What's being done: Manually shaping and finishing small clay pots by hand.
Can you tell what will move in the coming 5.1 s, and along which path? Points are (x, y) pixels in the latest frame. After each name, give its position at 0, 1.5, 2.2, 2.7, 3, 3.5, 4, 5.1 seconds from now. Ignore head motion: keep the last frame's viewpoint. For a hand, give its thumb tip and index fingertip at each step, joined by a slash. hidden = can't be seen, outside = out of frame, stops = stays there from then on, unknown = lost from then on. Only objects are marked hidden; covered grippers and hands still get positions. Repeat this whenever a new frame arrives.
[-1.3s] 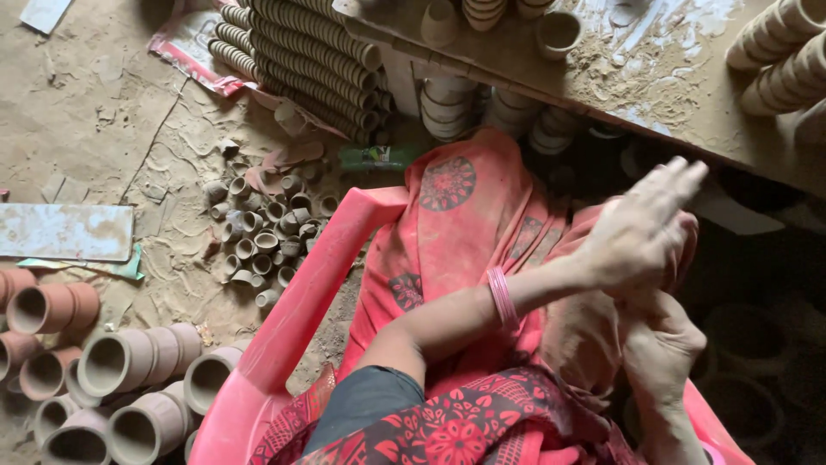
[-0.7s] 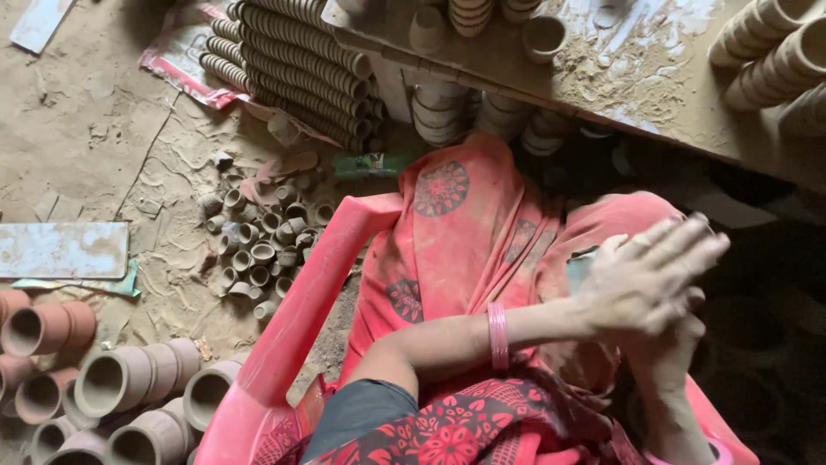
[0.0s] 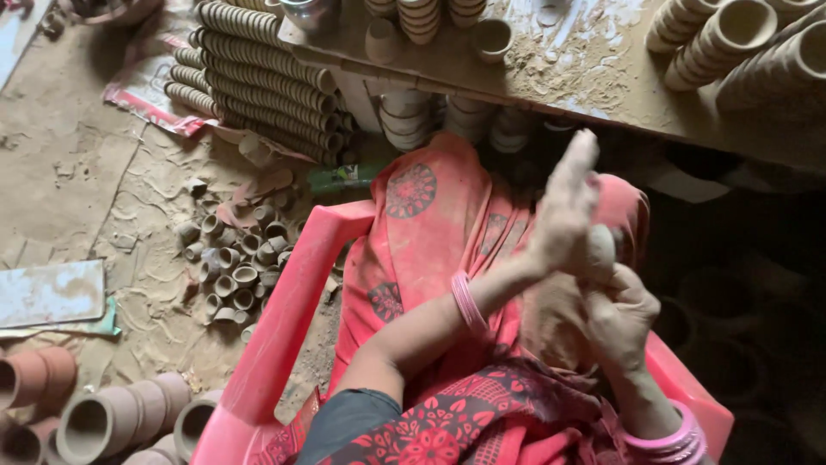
small ribbed clay cup: (598, 252) (618, 237) hidden hidden hidden (599, 242) (595, 256) hidden
dusty piece of sandpaper: hidden (583, 219) (559, 241) (587, 238) (604, 236) (558, 200) (525, 236) (528, 244)
left hand: (561, 166)/(557, 127) (568, 190)/(611, 181) (607, 277)/(633, 232) (601, 262)/(626, 227) (597, 265)/(617, 231) (554, 203)/(571, 180) (569, 255)/(604, 213) (583, 280)/(590, 226)
right hand: (585, 274)/(586, 268) (602, 268)/(611, 248) (611, 257)/(612, 241) (608, 254)/(606, 242) (611, 254)/(608, 242) (600, 271)/(601, 254) (585, 264)/(582, 252) (576, 282)/(568, 266)

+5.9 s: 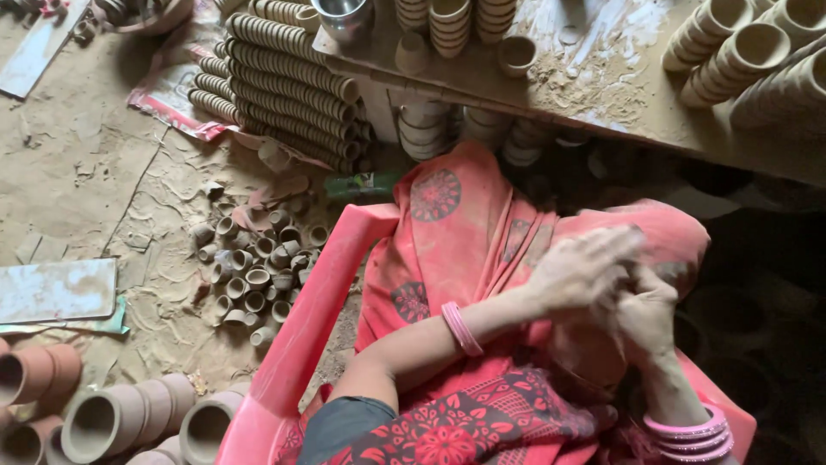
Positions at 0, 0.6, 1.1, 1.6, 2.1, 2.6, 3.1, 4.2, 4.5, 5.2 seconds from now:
dusty piece of sandpaper: hidden hidden hidden hidden (546, 267) (584, 239) (576, 223) (577, 216) (579, 222) (581, 235)
left hand: (617, 285)/(631, 243) (614, 277)/(622, 233) (604, 275)/(615, 228) (585, 247)/(602, 228) (600, 263)/(609, 224) (579, 238)/(602, 242) (582, 229)/(597, 212) (581, 229)/(594, 208) (606, 271)/(620, 231) (576, 225)/(611, 235)
right hand: (610, 280)/(613, 256) (612, 274)/(605, 262) (612, 272)/(606, 264) (585, 280)/(581, 264) (603, 276)/(601, 258) (577, 294)/(579, 268) (578, 291)/(571, 273) (577, 291)/(575, 270) (612, 268)/(606, 258) (591, 289)/(581, 267)

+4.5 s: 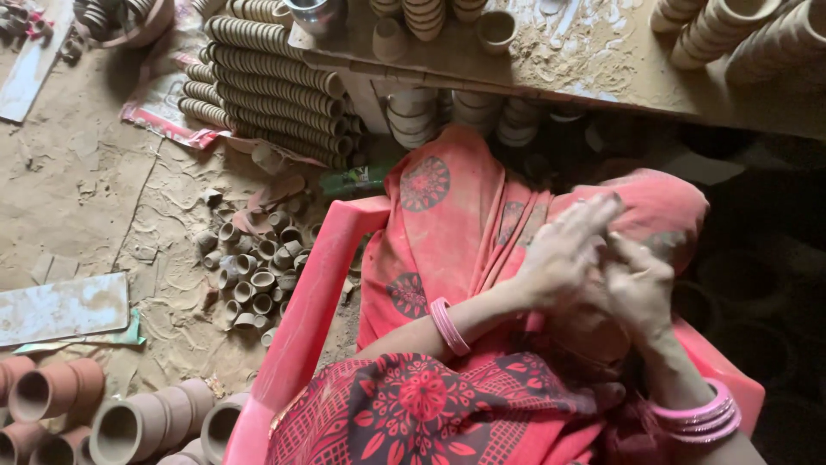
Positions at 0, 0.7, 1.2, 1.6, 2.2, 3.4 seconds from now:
small ribbed clay cup: (573, 245) (574, 245) (582, 253) (584, 246) hidden (620, 224)
dusty piece of sandpaper: (572, 202) (576, 215) (579, 205) (583, 213) (583, 211) (543, 221)
left hand: (602, 250)/(613, 208) (570, 205)/(607, 212) (586, 226)/(595, 186) (592, 229)/(603, 196) (588, 244)/(601, 199) (524, 188)/(549, 180)
right hand: (610, 246)/(604, 236) (588, 270)/(576, 248) (600, 266)/(595, 242) (594, 264)/(594, 239) (607, 271)/(597, 236) (630, 249)/(631, 235)

